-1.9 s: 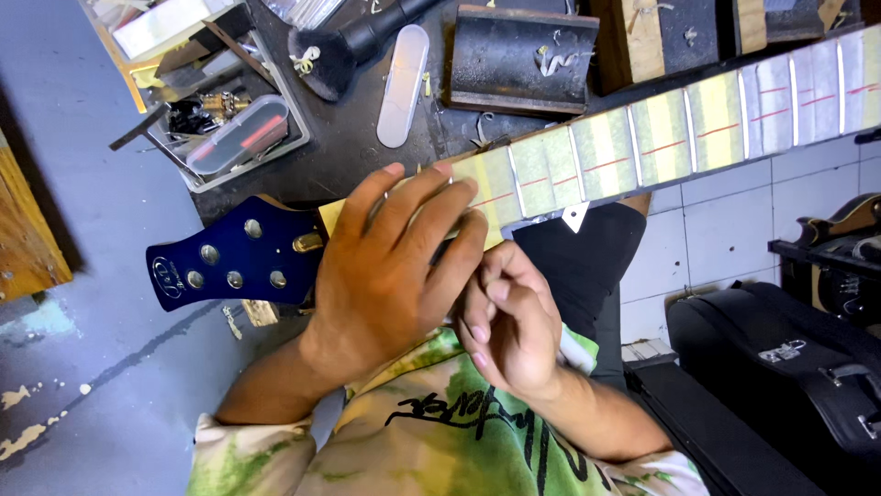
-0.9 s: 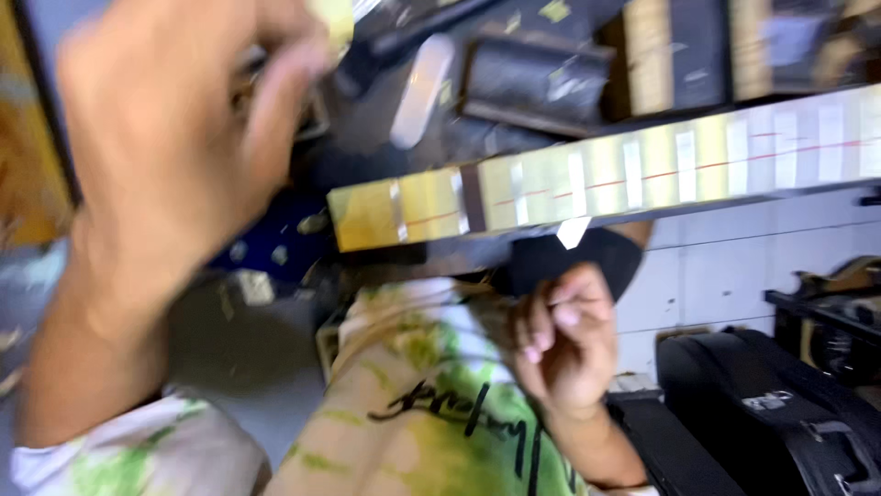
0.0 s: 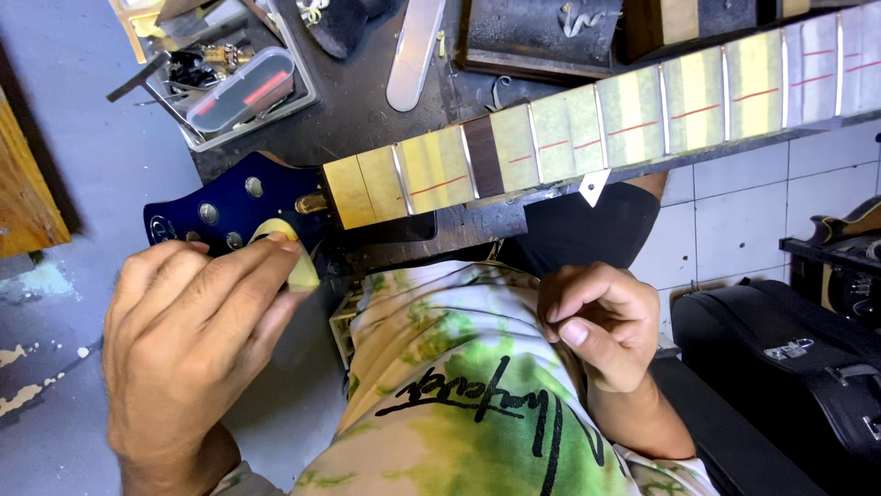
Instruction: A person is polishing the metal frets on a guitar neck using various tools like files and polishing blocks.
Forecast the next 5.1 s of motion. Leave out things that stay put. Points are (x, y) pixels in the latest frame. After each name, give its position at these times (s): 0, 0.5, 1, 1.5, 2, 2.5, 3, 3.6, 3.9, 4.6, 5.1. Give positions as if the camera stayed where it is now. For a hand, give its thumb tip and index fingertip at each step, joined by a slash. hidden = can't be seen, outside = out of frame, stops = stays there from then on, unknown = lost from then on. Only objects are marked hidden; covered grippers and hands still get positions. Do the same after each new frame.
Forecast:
flat metal blade: (593, 186) (593, 186) (584, 197) (570, 279) (500, 216) (489, 207) (489, 216) (483, 206) (481, 206) (481, 203) (489, 202)
left hand: (310, 280)/(289, 254) (367, 383)/(350, 358) (493, 316)/(492, 306) (419, 256)/(396, 256) (508, 181)/(470, 168) (496, 141)/(456, 147) (500, 146)/(458, 154) (487, 118)/(476, 147) (482, 109)/(483, 137) (488, 121)/(486, 145) (489, 122)/(498, 136)
right hand: (564, 326)/(557, 317) (642, 216)/(641, 220) (608, 184)/(660, 173) (577, 281)/(595, 284) (507, 231)/(516, 240) (490, 216)/(502, 227) (475, 223)/(496, 221) (476, 219)/(492, 226) (477, 224)/(492, 234) (479, 214)/(505, 240) (489, 216)/(501, 229)

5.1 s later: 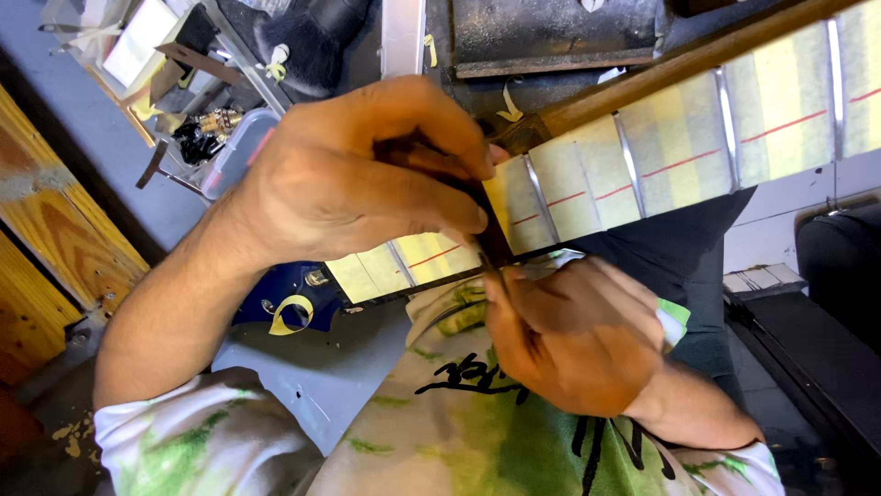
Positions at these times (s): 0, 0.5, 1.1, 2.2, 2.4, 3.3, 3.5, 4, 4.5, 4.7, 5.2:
left hand: (454, 219)/(476, 218) (448, 238)/(469, 242) (451, 231)/(473, 240) (455, 234)/(476, 233) (458, 237)/(478, 232) (458, 222)/(468, 226) (465, 235)/(465, 229) (458, 230)/(475, 227) (465, 239)/(472, 232) (463, 239)/(472, 234) (451, 228)/(469, 234)
right hand: (490, 287)/(506, 297) (475, 305)/(498, 294) (482, 303)/(502, 295) (486, 299)/(507, 295) (488, 297)/(509, 299) (485, 285)/(512, 306) (485, 289)/(509, 302) (483, 295)/(509, 300) (482, 297)/(506, 307) (486, 296)/(506, 300) (486, 288)/(507, 310)

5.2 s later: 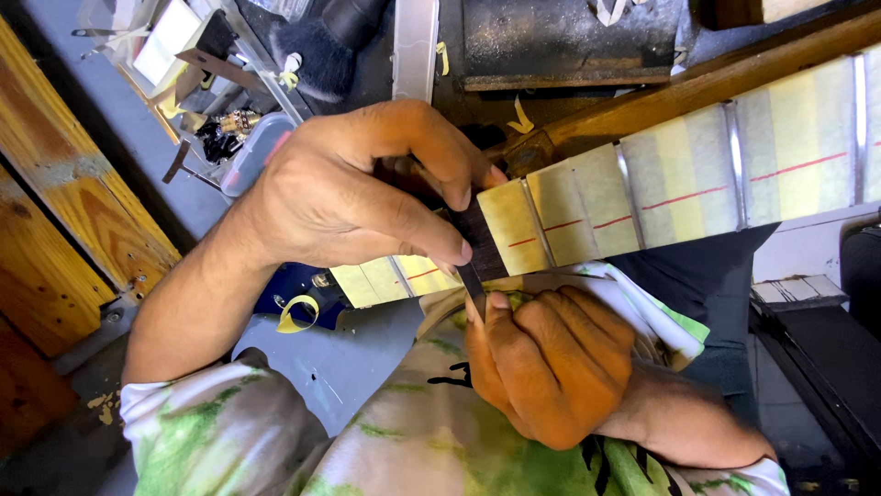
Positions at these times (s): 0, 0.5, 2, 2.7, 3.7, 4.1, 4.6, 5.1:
flat metal blade: (471, 284) (472, 280) (478, 283) (486, 288) (479, 285) (478, 284) (480, 281) (511, 269)
left hand: (442, 248)/(461, 253) (446, 248)/(458, 251) (453, 246)/(465, 254) (462, 254)/(475, 248) (458, 254)/(468, 254) (453, 253)/(465, 254) (447, 255)/(468, 245) (432, 264)/(480, 220)
right hand: (478, 305)/(499, 327) (471, 304)/(494, 313) (471, 309)/(503, 319) (483, 318)/(500, 312) (479, 316)/(503, 318) (478, 312)/(502, 329) (479, 304)/(490, 308) (530, 304)/(553, 324)

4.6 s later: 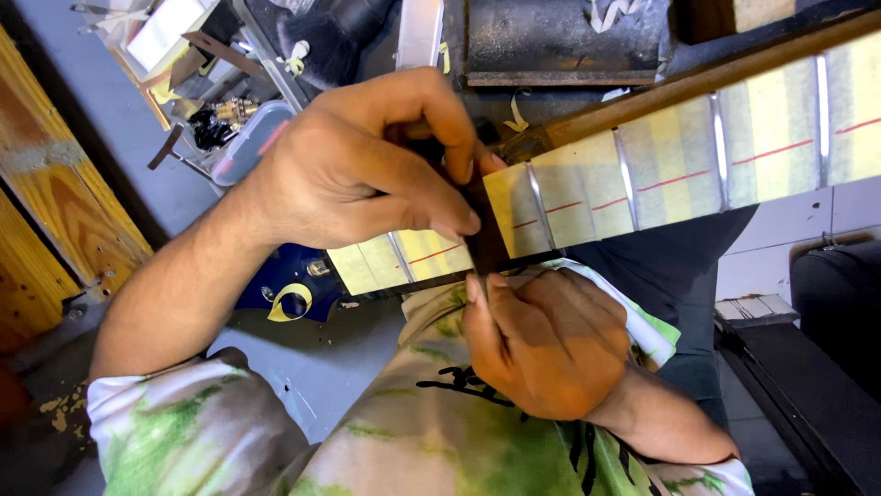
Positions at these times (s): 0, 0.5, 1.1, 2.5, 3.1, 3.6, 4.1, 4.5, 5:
flat metal blade: (478, 263) (507, 254) (505, 256) (499, 262) (506, 271) (514, 260) (491, 267) (484, 279) (479, 282)
left hand: (453, 227)/(472, 218) (443, 228)/(486, 193) (444, 236)/(489, 201) (442, 240)/(485, 212) (440, 242)/(480, 210) (409, 186)/(461, 164) (441, 252)/(476, 247) (456, 263)/(467, 256) (454, 247)/(457, 243)
right hand: (476, 287)/(488, 288) (525, 287)/(546, 307) (512, 296)/(529, 326) (510, 296)/(524, 339) (513, 309)/(528, 347) (516, 301)/(531, 337) (487, 292)/(518, 337) (480, 290)/(508, 334) (466, 300)/(490, 307)

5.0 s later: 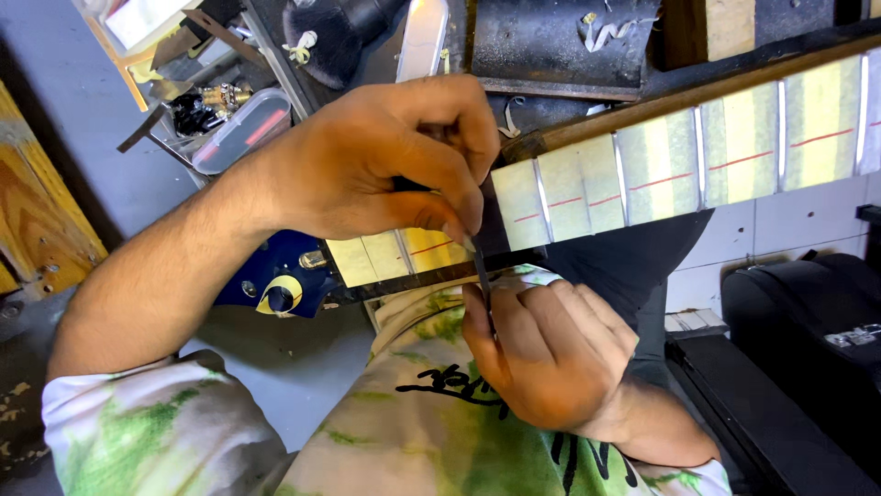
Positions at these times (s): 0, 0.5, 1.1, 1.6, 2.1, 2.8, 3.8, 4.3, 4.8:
flat metal blade: (482, 271) (480, 266) (478, 263) (479, 262) (479, 261) (481, 261) (477, 260) (474, 251) (472, 246)
left hand: (474, 229)/(471, 228) (473, 228)/(477, 227) (474, 227)/(483, 228) (473, 229)/(484, 225) (470, 224)/(477, 221) (477, 226)/(488, 220) (470, 227)/(481, 219) (466, 214)/(475, 214) (466, 205)/(470, 201)
right hand: (469, 288)/(492, 296) (468, 296)/(501, 301) (471, 301)/(501, 299) (472, 298)/(503, 304) (470, 286)/(498, 296) (476, 291)/(500, 299) (470, 289)/(502, 298) (474, 278)/(503, 306) (468, 264)/(505, 314)

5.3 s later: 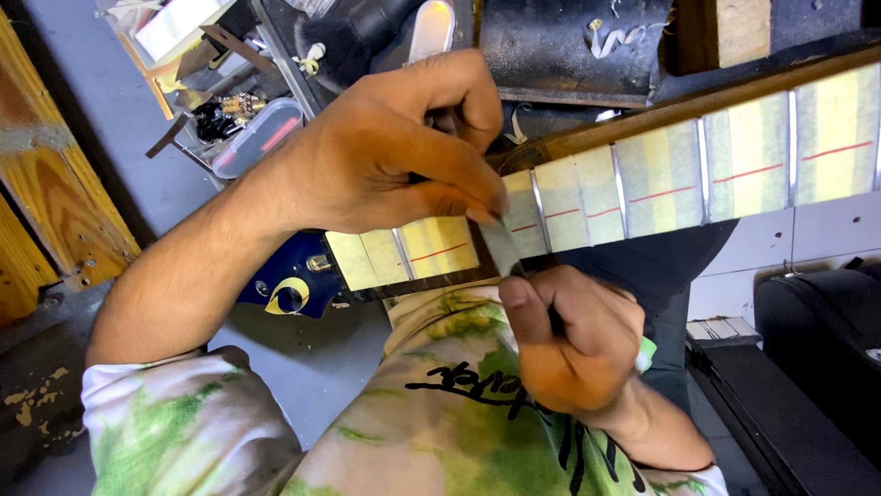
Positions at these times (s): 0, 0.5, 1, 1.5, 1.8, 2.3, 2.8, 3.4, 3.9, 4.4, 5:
strip of yellow masking tape: (288, 295) (288, 295) (288, 295) (288, 295) (288, 295) (288, 295) (288, 295) (288, 295) (291, 302) (289, 307) (287, 326)
flat metal blade: (501, 248) (490, 267) (481, 269) (479, 263) (498, 260) (694, 279) (647, 235) (623, 220) stops
left hand: (495, 216)/(506, 206) (484, 243)/(494, 229) (474, 239)/(485, 236) (485, 229)/(486, 232) (488, 232)/(499, 219) (460, 215)/(464, 156) (500, 406)/(499, 321) (259, 389)/(241, 351) (286, 332)/(257, 312) (269, 317)/(255, 314) (218, 349)/(228, 340)
right hand: (516, 285)/(529, 318) (491, 290)/(526, 341) (477, 295)/(509, 336) (480, 292)/(512, 341) (515, 299)/(523, 342) (683, 313)/(684, 355) (647, 265)/(654, 311) (611, 255)/(614, 241) (691, 254)/(676, 243) (751, 262)/(735, 264) (736, 314)/(718, 310)

